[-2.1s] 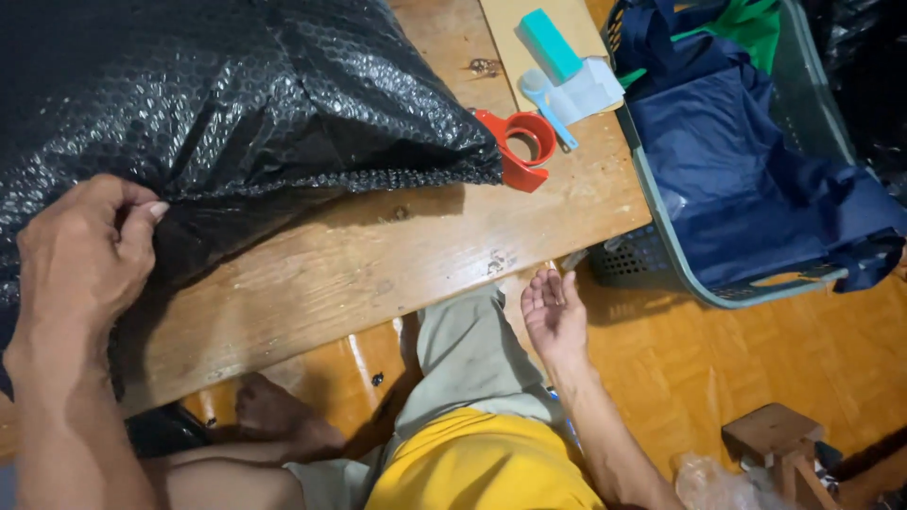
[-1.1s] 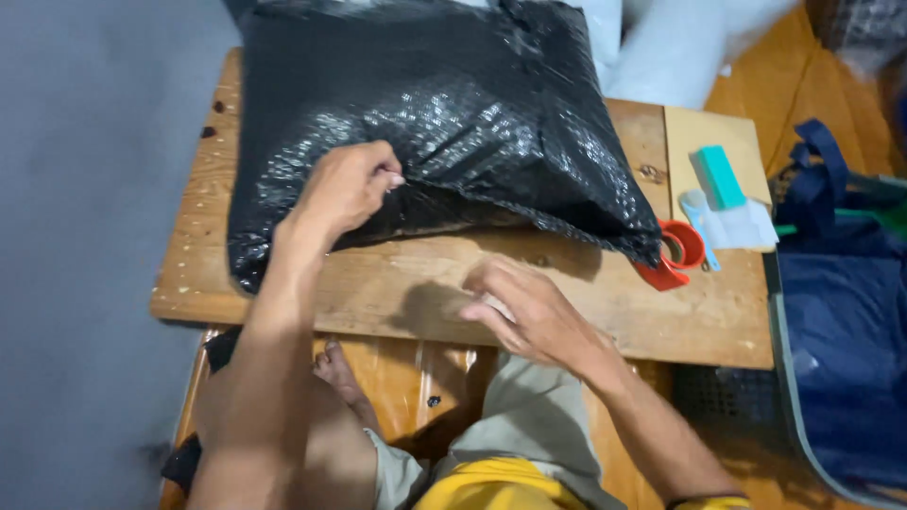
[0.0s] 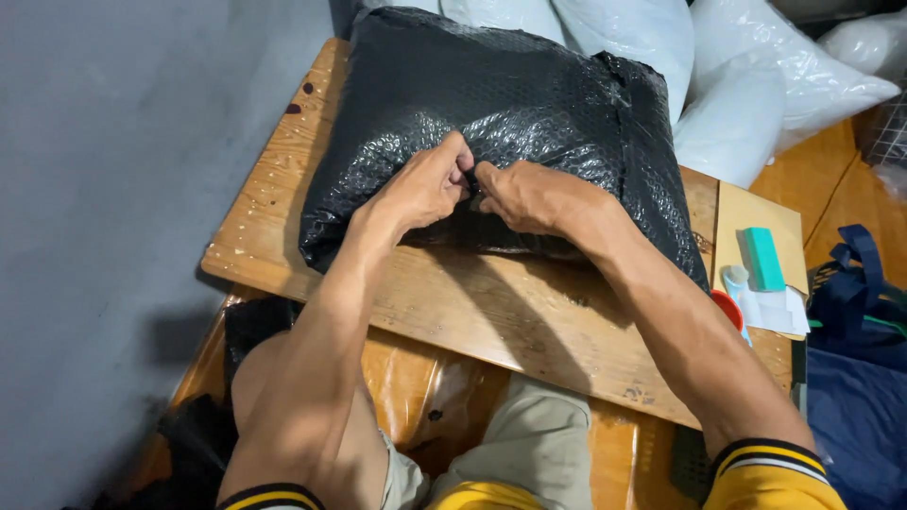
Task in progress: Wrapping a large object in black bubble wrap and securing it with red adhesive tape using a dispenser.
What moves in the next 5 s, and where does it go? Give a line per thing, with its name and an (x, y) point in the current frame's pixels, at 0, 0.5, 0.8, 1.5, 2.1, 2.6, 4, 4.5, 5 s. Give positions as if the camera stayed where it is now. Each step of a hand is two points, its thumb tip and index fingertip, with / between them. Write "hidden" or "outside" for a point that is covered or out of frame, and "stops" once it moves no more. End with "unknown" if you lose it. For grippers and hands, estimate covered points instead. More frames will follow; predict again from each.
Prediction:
left hand: (456, 190)/(465, 166) (455, 189)/(465, 169) (456, 191)/(463, 170) (460, 187)/(460, 171) (460, 185)/(451, 162) (456, 189)/(450, 163) (445, 187)/(446, 166) (347, 254)/(345, 232) (318, 226)/(310, 218)
right hand: (484, 211)/(493, 190) (487, 206)/(490, 182) (484, 198)/(492, 173) (475, 162)/(515, 141) (489, 167)/(514, 145) (476, 197)/(510, 152) (490, 217)/(505, 153) (469, 204)/(509, 151) (472, 205)/(508, 152)

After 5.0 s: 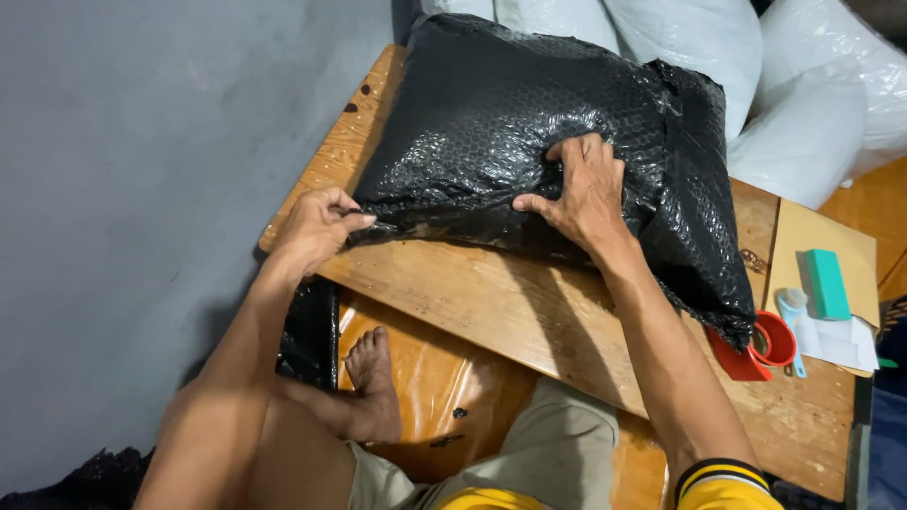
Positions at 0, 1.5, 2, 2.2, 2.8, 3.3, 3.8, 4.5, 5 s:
left hand: (364, 223)/(358, 215) (336, 207)/(342, 195) (571, 269)/(584, 251) (598, 265)/(596, 264) (609, 287)/(613, 290) (629, 294)/(602, 296) (708, 228)/(633, 261) (660, 247)/(614, 252) (623, 239)/(630, 234)
right hand: (513, 209)/(551, 158) (597, 195)/(593, 180) (612, 292)/(637, 255) (618, 268)/(626, 274) (628, 294)/(623, 302) (636, 295)/(627, 307) (654, 260)/(652, 264) (645, 259)/(650, 263) (647, 254)/(662, 255)

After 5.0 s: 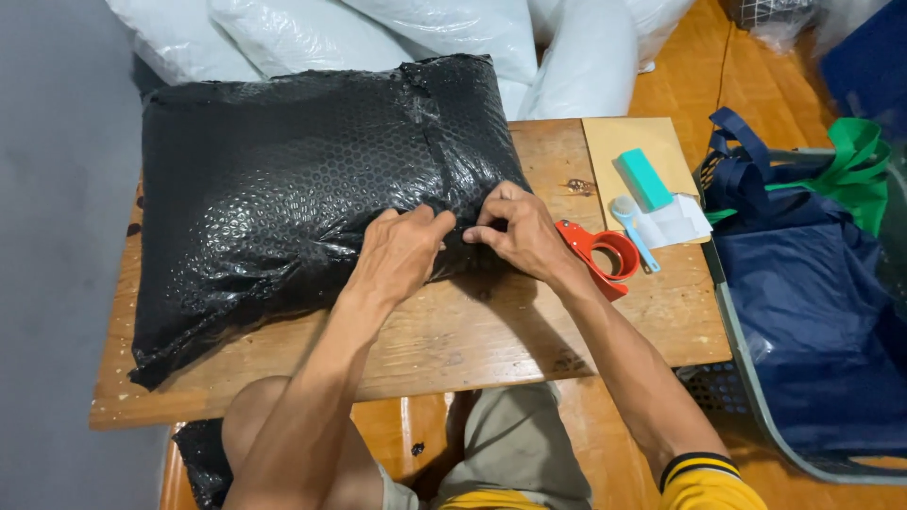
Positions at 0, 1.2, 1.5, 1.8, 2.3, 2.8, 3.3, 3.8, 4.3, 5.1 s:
black bubble-wrapped package: (333, 195) (378, 179) (359, 183) (331, 191) (304, 190) (304, 200) (310, 196) stops
clear tape strip: hidden hidden (662, 368) (665, 362) (601, 334) (490, 236) (488, 225) (460, 236) (443, 232) (444, 235)
left hand: (440, 236)/(444, 228) (439, 229)/(440, 225) (452, 231)/(443, 225) (491, 257)/(477, 225) (518, 282)/(488, 222) (448, 229)/(456, 195) (433, 237)/(437, 204) stops
right hand: (469, 238)/(482, 233) (689, 395)/(673, 392) (686, 371)/(675, 370) (679, 365)/(673, 368) (617, 323)/(622, 315) (474, 242)/(513, 214) (496, 233)/(535, 198) (468, 241)/(487, 215) (469, 238)/(469, 220) (454, 232)/(460, 232)

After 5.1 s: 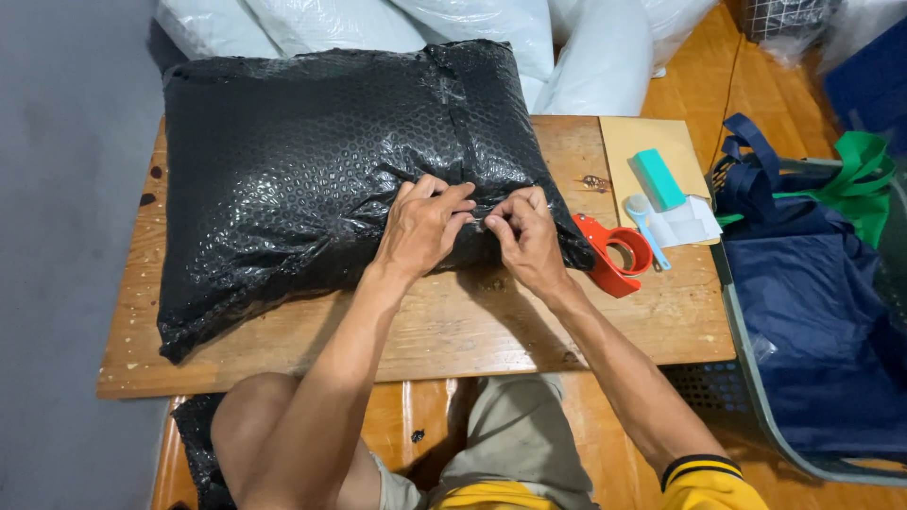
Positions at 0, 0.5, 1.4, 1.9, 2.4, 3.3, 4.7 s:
clear tape strip: (478, 220) (481, 214) (491, 214) (486, 213) (490, 213) (489, 212) (485, 239)
left hand: (467, 216)/(473, 188) (467, 216)/(475, 187) (467, 214)/(478, 205) (476, 215)/(475, 207) (475, 217)/(476, 205) (475, 219)/(478, 206) (457, 240)/(458, 196)
right hand: (488, 218)/(493, 218) (479, 217)/(495, 215) (492, 202)/(527, 177) (479, 223)/(524, 181) (488, 205)/(522, 185) (486, 217)/(522, 185) (530, 286)/(563, 206)

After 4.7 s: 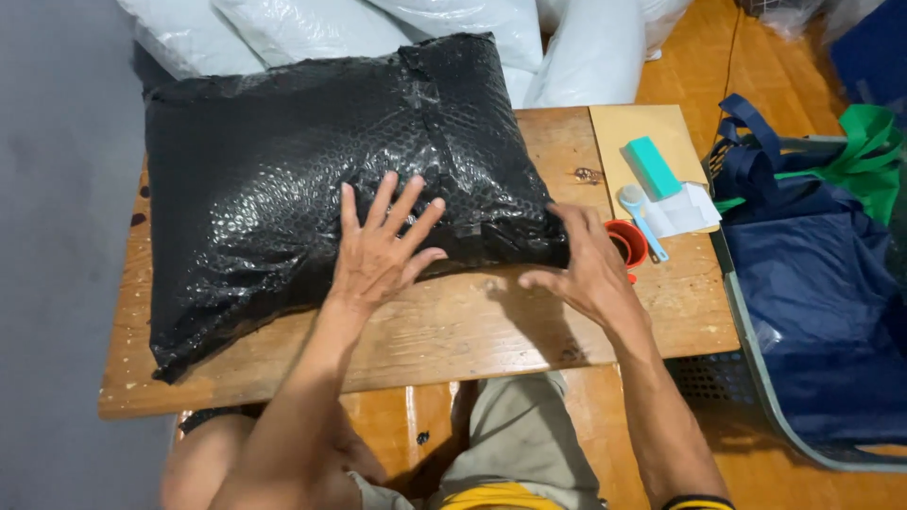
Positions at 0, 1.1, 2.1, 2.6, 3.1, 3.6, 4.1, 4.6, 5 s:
black bubble-wrapped package: (337, 181) (340, 189) (354, 184) (349, 182) (348, 181) (342, 172) (383, 172) (368, 179) (347, 187)
clear tape strip: hidden hidden hidden hidden hidden hidden (774, 328) (764, 331) (594, 344)
left hand: (443, 247)/(440, 203) (527, 292)/(544, 274) (538, 309)/(524, 307) (545, 297)/(552, 274) (542, 270)/(531, 251) (536, 288)/(515, 300) (537, 286)/(527, 300) (543, 281)/(525, 300) (541, 347)/(518, 340)
right hand: (520, 289)/(549, 205) (535, 307)/(560, 294) (543, 310)/(548, 311) (545, 303)/(570, 279) (543, 299)/(546, 294) (547, 300)/(549, 296) (764, 342)/(754, 346) (773, 326)/(793, 318) (648, 345)/(702, 319)

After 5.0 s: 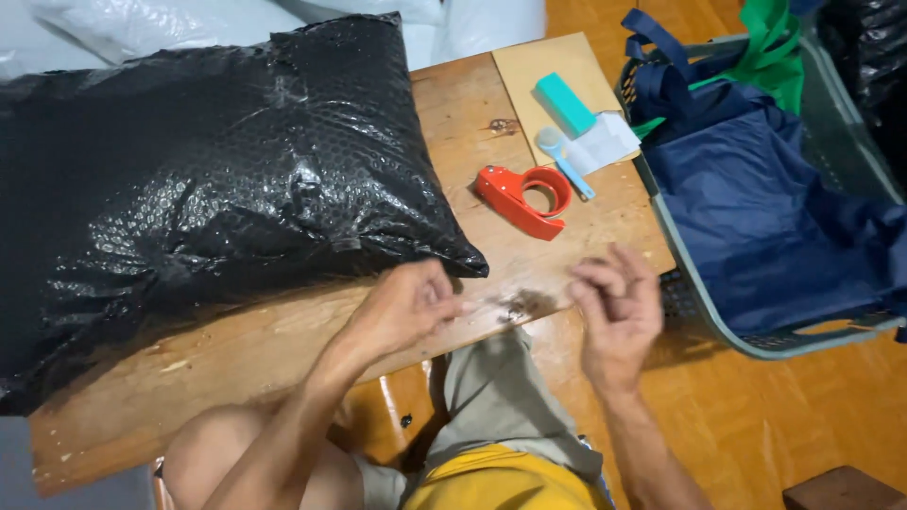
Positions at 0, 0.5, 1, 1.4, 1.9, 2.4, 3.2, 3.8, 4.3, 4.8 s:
clear tape strip: (517, 295) (468, 270) (456, 258) stops
left hand: (466, 309)/(445, 307) (452, 251)/(452, 245) (453, 244)/(453, 227) (444, 253)/(455, 216) (442, 253)/(454, 215) (447, 250)/(452, 226) (450, 256)/(452, 244) (449, 256)/(449, 233) (439, 241)/(453, 230) (430, 238)/(451, 233)
right hand: (569, 285)/(615, 248) (480, 286)/(528, 236) (462, 268)/(509, 223) (459, 255)/(507, 217) (461, 253)/(523, 213) (463, 261)/(469, 257) (463, 260)/(475, 246) (466, 260)/(454, 243) (463, 240)/(467, 231) (447, 258)/(474, 233)

